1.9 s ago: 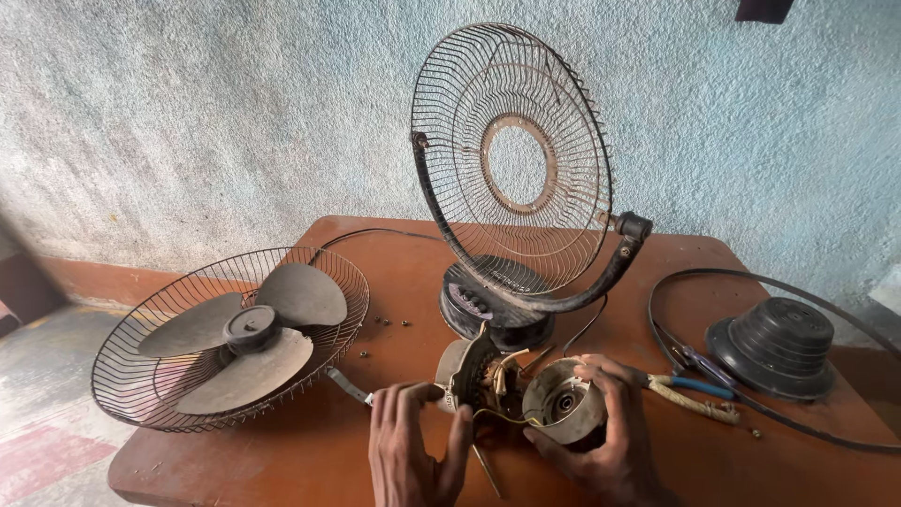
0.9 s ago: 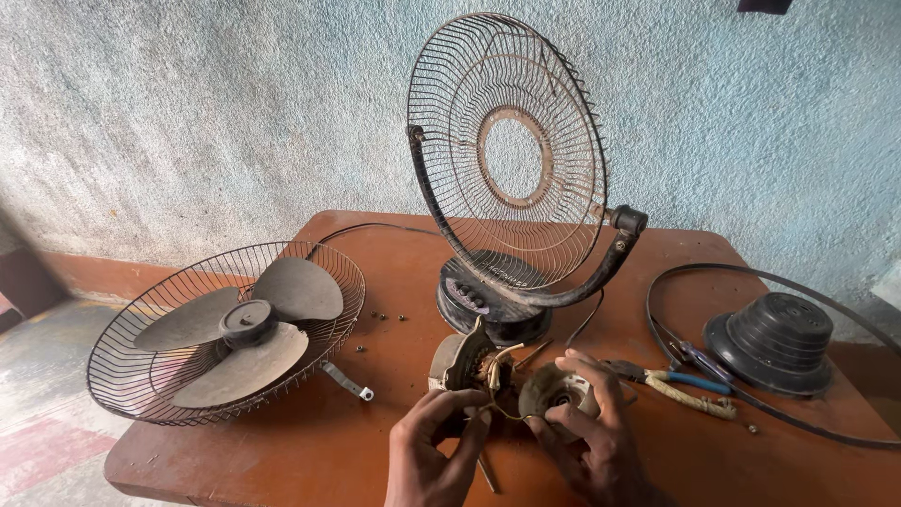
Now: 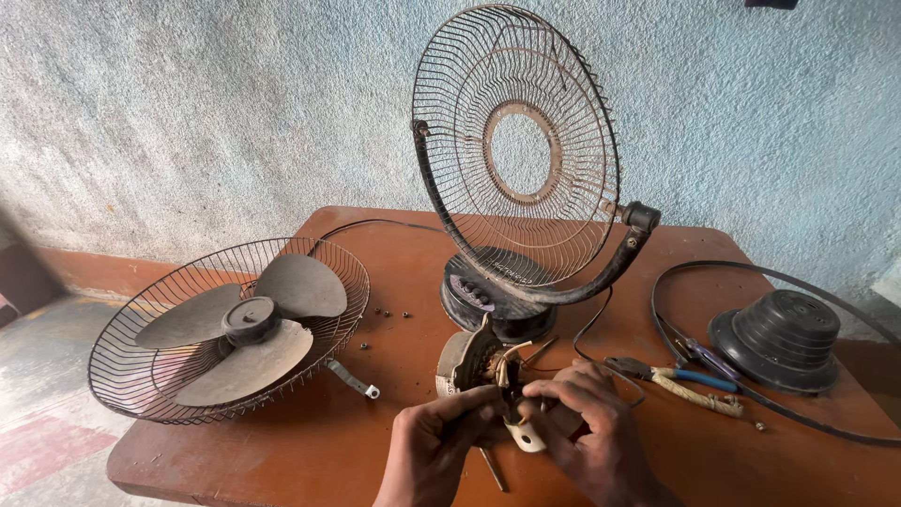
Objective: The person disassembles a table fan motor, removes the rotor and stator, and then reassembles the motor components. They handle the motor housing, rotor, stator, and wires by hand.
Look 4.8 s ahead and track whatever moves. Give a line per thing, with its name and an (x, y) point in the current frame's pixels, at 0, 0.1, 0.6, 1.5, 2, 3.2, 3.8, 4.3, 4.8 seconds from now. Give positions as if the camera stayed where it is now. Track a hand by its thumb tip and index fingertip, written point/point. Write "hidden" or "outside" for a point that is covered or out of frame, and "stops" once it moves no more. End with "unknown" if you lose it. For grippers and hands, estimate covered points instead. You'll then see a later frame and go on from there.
round metal motor end cover with wires: (542, 418) (541, 422) (533, 430) (528, 436) (529, 434) (538, 436) (539, 435) (538, 432) (543, 448)
left hand: (488, 409)/(500, 395) (484, 410)/(491, 390) (484, 404)/(483, 396) (489, 402)/(486, 389) (494, 394)/(491, 378) (505, 388)/(516, 353) (508, 394)/(517, 362) (506, 387)/(517, 367) (513, 428)/(484, 401)
right hand: (526, 408)/(533, 390) (521, 411)/(533, 397) (531, 399)/(532, 385) (524, 403)/(517, 391) (522, 393)/(511, 385) (541, 393)/(531, 374) (528, 389)/(521, 406) (528, 382)/(535, 379) (530, 380)/(532, 383)

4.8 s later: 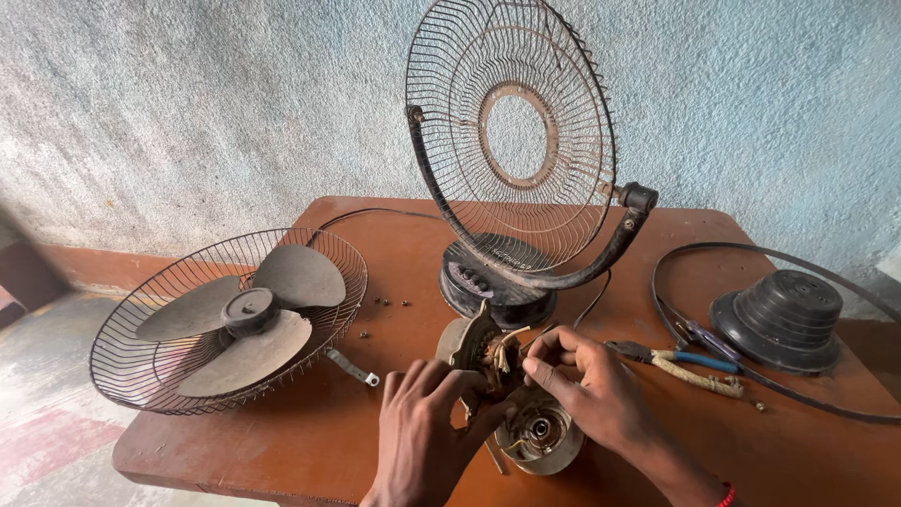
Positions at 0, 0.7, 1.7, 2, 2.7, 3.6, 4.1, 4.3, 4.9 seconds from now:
fan motor stator with copper windings in metal housing: (476, 351) (476, 351) (476, 351) (476, 351) (476, 351) (483, 354) (481, 355) (469, 343) (457, 341)
round metal motor end cover with wires: (541, 431) (543, 427) (562, 443) (559, 453) (546, 447) (544, 437) stops
left hand: (510, 412)/(481, 386) (518, 421)/(513, 398) (540, 448)/(564, 449) (555, 455)/(566, 445) (536, 433)/(507, 402) (483, 386)/(472, 350) (473, 368)/(464, 346) (454, 350)/(447, 335) (422, 322)/(417, 318)
right hand: (528, 365)/(531, 368) (552, 459)/(525, 368) (571, 465)/(569, 423) (580, 438)/(574, 423) (575, 440)/(565, 421) (539, 394)/(538, 356) (516, 372)/(518, 332) (519, 343)/(509, 323) (513, 327)/(485, 308)

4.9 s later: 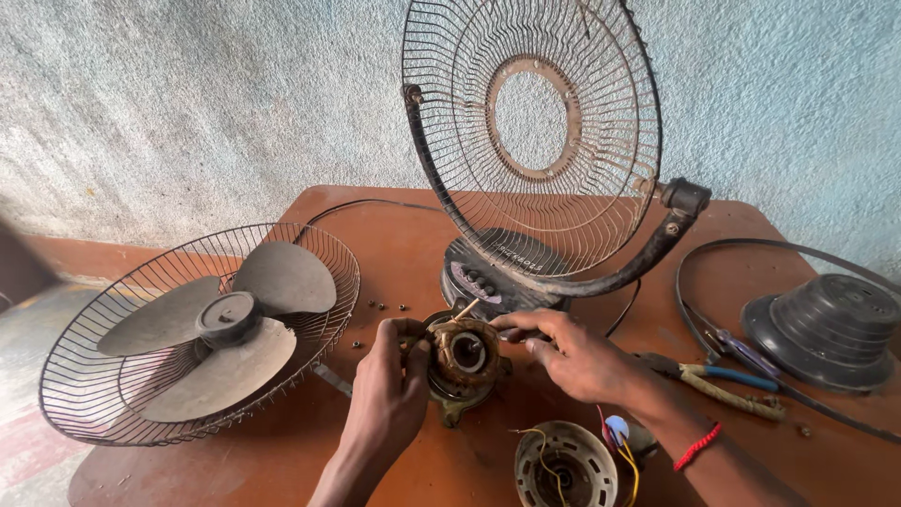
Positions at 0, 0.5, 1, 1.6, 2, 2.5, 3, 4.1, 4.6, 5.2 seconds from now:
fan motor stator with copper windings in metal housing: (462, 361) (444, 349) (454, 363) (447, 363) (444, 362) (442, 359) (441, 361) (458, 396) (452, 381) (457, 377)
left hand: (422, 342)/(416, 335) (401, 323)/(404, 320) (421, 326)/(437, 328) (428, 325)/(446, 333) (425, 323)/(443, 331) (425, 324)/(442, 330) (426, 326)/(443, 329) (431, 349)/(440, 343) (421, 338)/(429, 332) (437, 359)/(438, 336)
right hand: (523, 345)/(492, 322) (485, 359)/(472, 327) (488, 390)/(484, 345) (480, 359)/(474, 343) (471, 336)/(469, 331) (472, 341)/(467, 333) (467, 337)/(469, 335) (489, 382)/(483, 364) (482, 362)/(474, 345) (482, 344)/(478, 347)

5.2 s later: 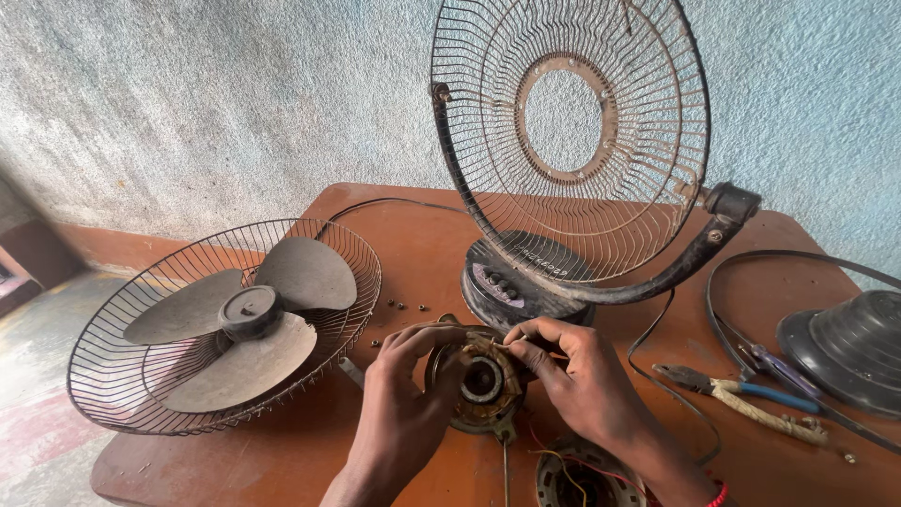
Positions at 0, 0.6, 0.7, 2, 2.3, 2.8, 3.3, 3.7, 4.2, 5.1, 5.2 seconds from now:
left hand: (461, 361)/(462, 336) (486, 360)/(487, 338) (484, 358)/(486, 340) (483, 412)/(474, 347) (481, 405)/(472, 349) (491, 401)/(467, 326) (503, 358)/(498, 335) (507, 363)/(513, 347) (507, 365)/(516, 343) (516, 366)/(514, 343) (516, 365)/(514, 342)
right hand: (509, 347)/(503, 350) (542, 380)/(547, 366) (540, 423)/(553, 405) (566, 381)/(559, 399) (566, 376)/(552, 393) (554, 368)/(550, 383) (554, 359)/(547, 369) (555, 352)/(546, 358) stops

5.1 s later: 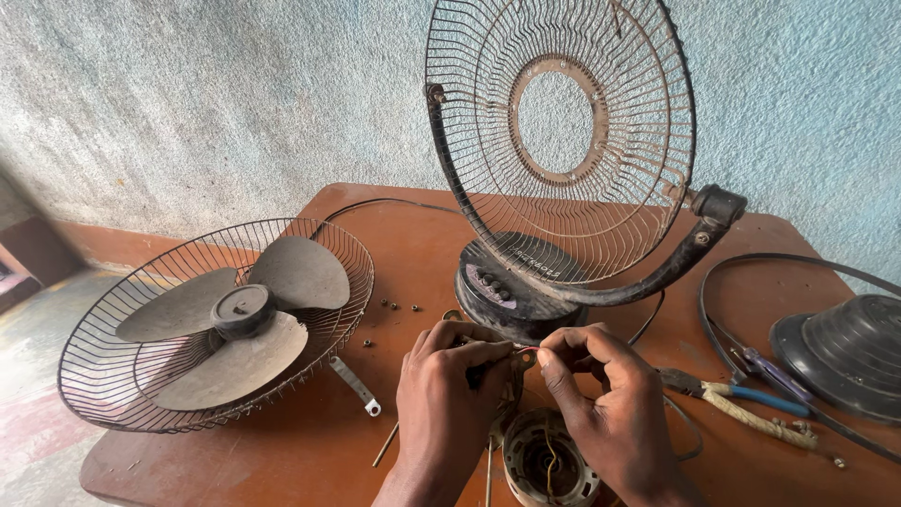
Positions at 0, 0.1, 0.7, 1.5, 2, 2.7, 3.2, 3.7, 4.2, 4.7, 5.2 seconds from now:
left hand: (508, 367)/(507, 343) (508, 366)/(507, 342) (504, 372)/(515, 348) (511, 372)/(502, 339) (476, 348)/(475, 320) (481, 348)/(475, 336) (492, 367)/(492, 345) (494, 365)/(495, 342) (503, 358)/(498, 341) stops
right hand: (544, 357)/(544, 356) (544, 358)/(544, 356) (538, 376)/(533, 352) (543, 376)/(544, 346) (539, 427)/(531, 403) (542, 418)/(536, 388) (538, 404)/(534, 381) (539, 373)/(544, 347) (542, 367)/(546, 349) (538, 360)/(542, 338) (533, 354)/(534, 333)

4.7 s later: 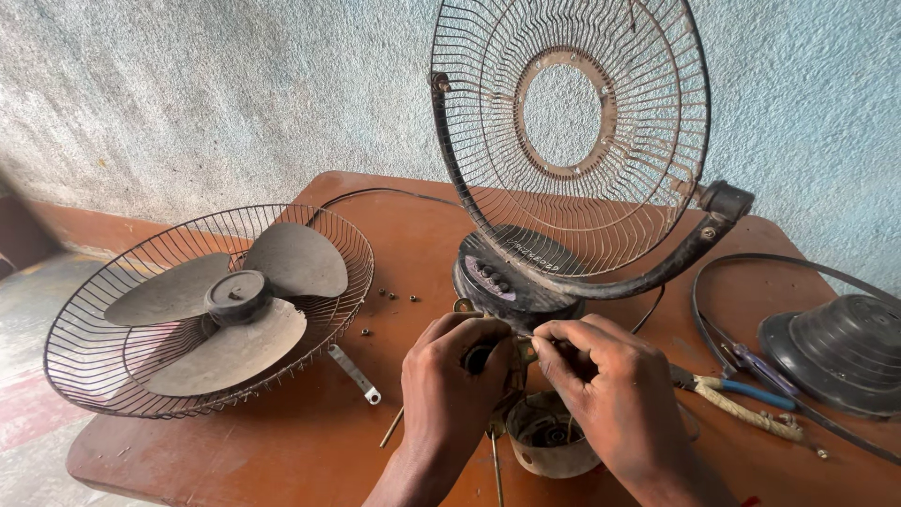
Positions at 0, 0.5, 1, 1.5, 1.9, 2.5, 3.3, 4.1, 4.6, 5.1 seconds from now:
round metal motor end cover with wires: (553, 437) (549, 434) (544, 432) (547, 436) (539, 433) (536, 437) (543, 422) (547, 417) (556, 434) (554, 430)
right hand: (540, 351)/(544, 330) (535, 345)/(537, 325) (528, 347)/(525, 323) (542, 364)/(540, 332) (540, 364)/(526, 336) (550, 428)/(548, 400) (544, 381)/(545, 353) (534, 363)/(540, 343) (541, 385)/(536, 372) (528, 381)/(543, 371)

